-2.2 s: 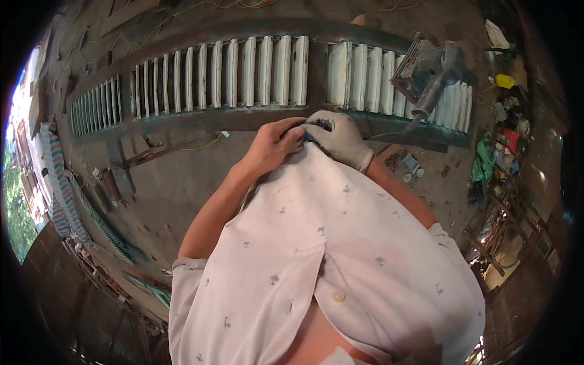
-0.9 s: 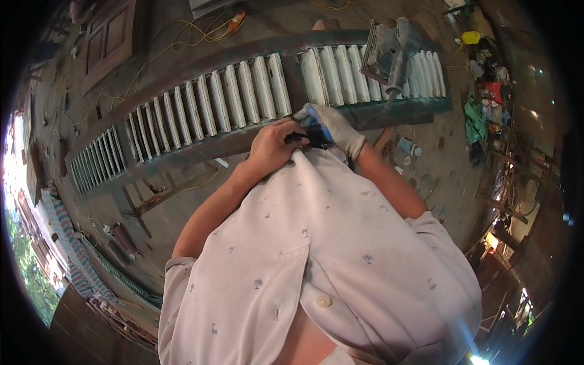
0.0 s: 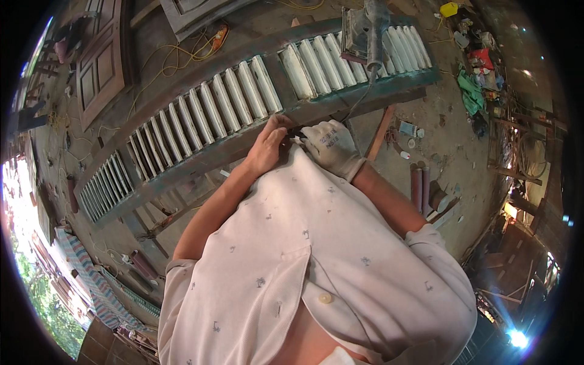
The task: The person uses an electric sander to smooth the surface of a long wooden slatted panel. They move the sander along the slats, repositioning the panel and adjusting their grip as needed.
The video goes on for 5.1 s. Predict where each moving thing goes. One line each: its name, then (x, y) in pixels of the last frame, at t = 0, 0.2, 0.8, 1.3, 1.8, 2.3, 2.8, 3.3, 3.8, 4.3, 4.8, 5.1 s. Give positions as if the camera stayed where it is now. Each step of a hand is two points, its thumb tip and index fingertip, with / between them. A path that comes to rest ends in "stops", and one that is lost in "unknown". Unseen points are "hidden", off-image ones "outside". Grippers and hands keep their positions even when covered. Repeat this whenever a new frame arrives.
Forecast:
grey electric sander: (367, 33) (367, 33) (367, 33) (367, 33) (367, 33) (367, 33) (367, 33) (367, 33) (367, 33) (367, 33) (371, 33) (375, 52)
left hand: (283, 126)/(291, 122) (279, 126)/(285, 126) (280, 128)/(284, 131) (253, 177)/(247, 158) (252, 242)/(246, 236) (263, 258)/(260, 252) (248, 217)/(250, 209) (234, 205)/(235, 199) (235, 236)/(236, 229) (266, 186)/(264, 186) (301, 164)/(298, 166) (285, 169)/(285, 165)
right hand: (303, 143)/(306, 136) (306, 146)/(310, 145) (301, 145)/(306, 143) (312, 151)/(310, 138) (359, 181)/(359, 182) (364, 204)/(364, 207) (291, 170)/(294, 159) (243, 205)/(236, 198) (282, 149)/(281, 143) (370, 36)/(394, 28) (369, 40)/(379, 44) (375, 68)/(388, 74)

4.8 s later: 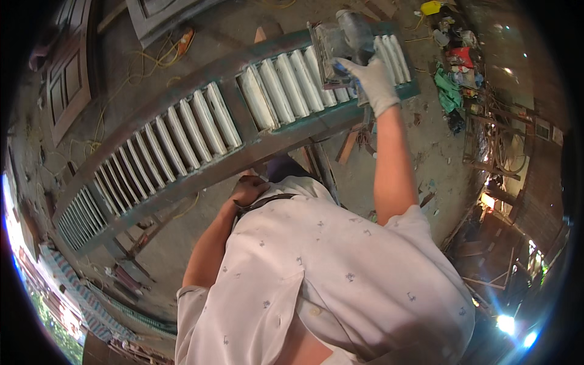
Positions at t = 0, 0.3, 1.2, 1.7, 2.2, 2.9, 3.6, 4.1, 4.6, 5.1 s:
grey electric sander: (343, 49) (346, 72) (254, 57) (247, 92) (355, 86) (321, 58) (323, 98) (317, 71) (269, 47) (333, 59)
left hand: (267, 187)/(264, 186) (250, 195)/(251, 190) (161, 131)/(143, 117) (161, 133)/(144, 118) (160, 136)/(143, 120) (156, 140)/(140, 121) (155, 141)/(139, 123) (153, 141)/(138, 122) (157, 138)/(140, 118) (158, 136)/(140, 118)
right hand: (340, 58)/(352, 60) (345, 91)/(360, 95) (258, 66)/(275, 21) (257, 109)/(264, 64) (359, 89)/(385, 64) (332, 75)/(346, 46) (331, 113)/(348, 73) (323, 83)/(341, 51) (275, 66)/(292, 28) (333, 70)/(354, 36)

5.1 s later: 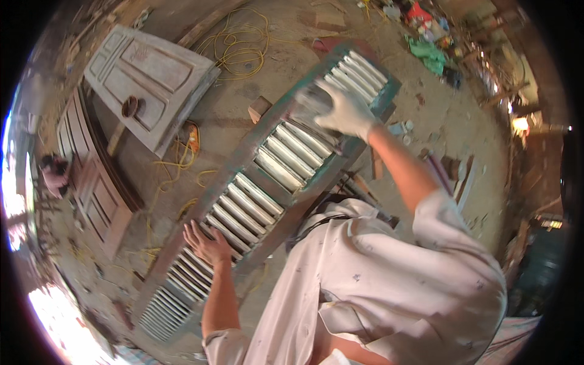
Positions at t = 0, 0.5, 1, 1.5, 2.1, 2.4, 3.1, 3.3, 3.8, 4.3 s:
grey electric sander: (314, 109) (347, 123) (334, 117) (371, 75) (325, 125) (253, 229) (230, 272) (242, 270) (194, 251) (192, 249)
left hand: (212, 229)/(191, 221) (210, 232)/(191, 224) (212, 235)/(192, 227) (223, 225)/(198, 219) (227, 233)/(201, 238) (252, 287)/(236, 283) (190, 276)/(179, 275) stops
right hand: (319, 119)/(318, 80) (353, 126)/(357, 92) (337, 113)/(343, 84) (373, 72)/(380, 48) (328, 123)/(324, 98) (263, 233)/(245, 204) (241, 285)/(229, 251) (256, 286)/(245, 257) (201, 266)/(195, 234) (192, 257)/(193, 231)

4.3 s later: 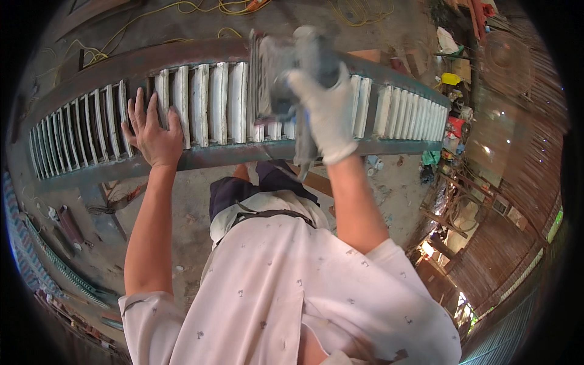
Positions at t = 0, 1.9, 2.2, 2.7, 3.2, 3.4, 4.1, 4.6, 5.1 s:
grey electric sander: (290, 78) (282, 93) (295, 180) (301, 86) (305, 93) (298, 107) (322, 135) (318, 152) (308, 159)
right hand: (294, 85)/(310, 66) (304, 84)/(299, 80) (317, 191)/(322, 167) (292, 92)/(319, 74) (304, 95)/(341, 74) (303, 119)/(321, 90) (350, 132)/(348, 124) (350, 152)/(342, 144) (315, 177)/(333, 150)

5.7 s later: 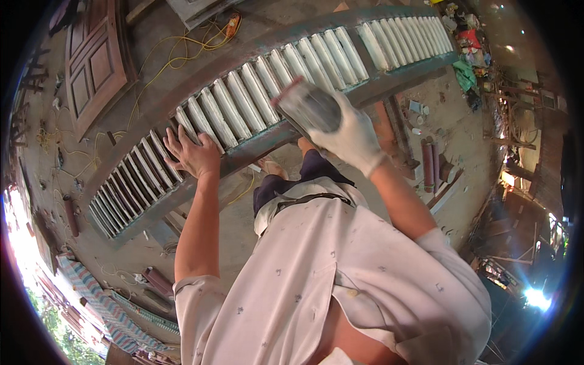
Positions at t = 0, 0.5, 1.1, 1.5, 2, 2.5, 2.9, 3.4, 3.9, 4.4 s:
grey electric sander: (308, 109) (338, 106) (332, 109) (313, 65) (339, 101) (314, 67) (326, 101) (332, 79) (350, 80) (335, 78)
left hand: (198, 136)/(181, 126) (203, 138)/(184, 127) (201, 138)/(182, 127) (300, 136)/(285, 106) (314, 138)/(301, 118) (208, 118)/(187, 105) (207, 119)/(187, 103) (206, 116)/(185, 102) stops
right hand: (314, 131)/(329, 90) (353, 107)/(357, 87) (336, 124)/(353, 95) (314, 78)/(338, 50) (340, 116)/(360, 84) (310, 77)/(333, 45) (334, 112)/(350, 79) (351, 67)/(345, 61) (351, 101)/(371, 72) (344, 89)/(362, 61)

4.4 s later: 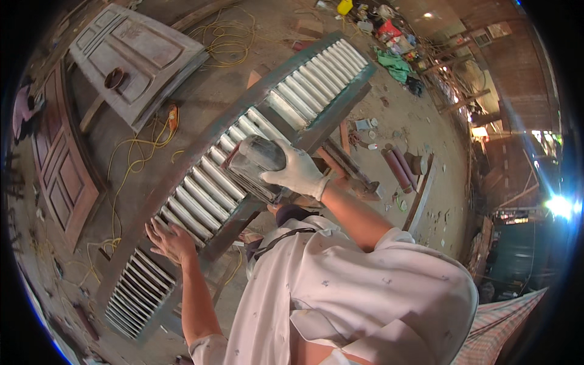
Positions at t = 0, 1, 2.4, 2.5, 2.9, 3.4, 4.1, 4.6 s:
grey electric sander: (255, 164) (229, 137) (237, 121) (234, 114) (276, 162) (266, 152) (241, 103) (261, 170)
right hand: (265, 173)/(275, 136) (231, 140)/(243, 112) (236, 128)/(249, 92) (235, 121)/(248, 87) (287, 172)/(288, 140) (277, 157)/(282, 131) (245, 109)/(255, 76) (271, 177)/(273, 149)

